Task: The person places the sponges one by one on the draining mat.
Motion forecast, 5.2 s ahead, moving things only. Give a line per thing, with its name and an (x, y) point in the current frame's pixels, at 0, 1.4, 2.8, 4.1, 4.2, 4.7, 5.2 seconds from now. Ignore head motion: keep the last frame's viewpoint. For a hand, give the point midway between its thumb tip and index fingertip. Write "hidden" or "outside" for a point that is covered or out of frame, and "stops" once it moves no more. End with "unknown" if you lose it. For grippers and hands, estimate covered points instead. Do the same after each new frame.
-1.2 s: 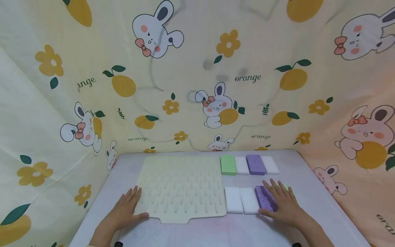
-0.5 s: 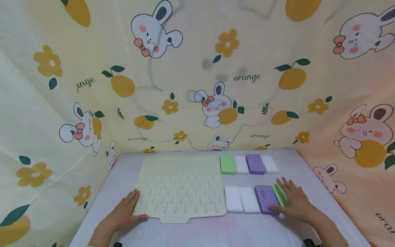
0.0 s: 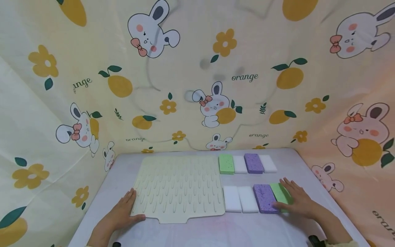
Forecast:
green sponge: (281, 196) (284, 196) (252, 181) (211, 176) (209, 176) (201, 172) (192, 170)
right hand: (280, 192) (287, 196) (255, 181) (216, 177) (214, 176) (205, 172) (196, 170)

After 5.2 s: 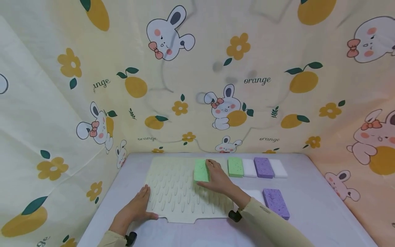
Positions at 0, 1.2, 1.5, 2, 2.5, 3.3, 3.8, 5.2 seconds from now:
green sponge: (201, 171) (185, 168) (181, 167) (178, 165) (173, 164) (168, 163) stops
right hand: (205, 171) (189, 168) (186, 166) (182, 165) (178, 163) (173, 163) (172, 165) (189, 159)

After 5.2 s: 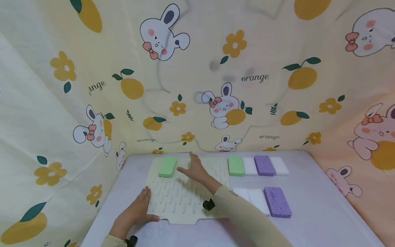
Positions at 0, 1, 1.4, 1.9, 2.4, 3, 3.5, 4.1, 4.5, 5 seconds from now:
right hand: (188, 160) (215, 165) (232, 169) (255, 175) (268, 181) (275, 186) (280, 194) (280, 197) (283, 202) (284, 201)

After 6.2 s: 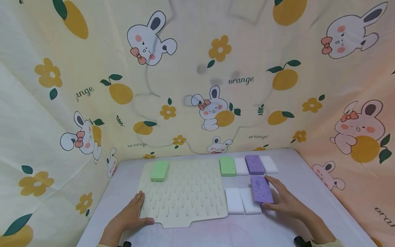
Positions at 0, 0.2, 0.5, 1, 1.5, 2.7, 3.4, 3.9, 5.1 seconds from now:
purple sponge: (261, 189) (258, 187) (252, 186) (241, 183) (230, 181) (206, 176) (196, 173) (188, 172) (179, 170)
right hand: (267, 190) (263, 188) (258, 186) (247, 183) (236, 181) (213, 176) (202, 173) (195, 172) (185, 169)

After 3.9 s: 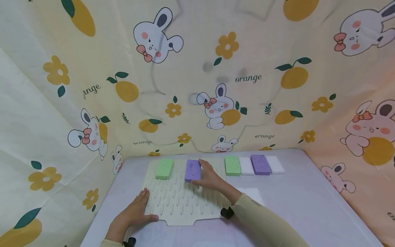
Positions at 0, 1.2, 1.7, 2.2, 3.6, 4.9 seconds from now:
purple sponge: (193, 171) (183, 169) stops
right hand: (200, 171) (190, 167) (187, 167) (187, 167) (199, 165) (229, 171)

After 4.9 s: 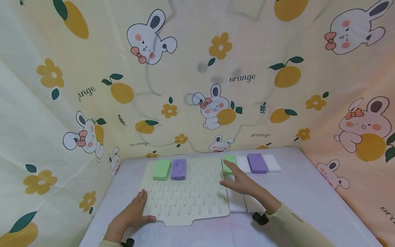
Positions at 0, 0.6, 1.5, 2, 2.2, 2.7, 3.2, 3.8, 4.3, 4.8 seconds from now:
right hand: (226, 170) (243, 169) (263, 164) (268, 163) (270, 162) (271, 162) (270, 162) (274, 164) stops

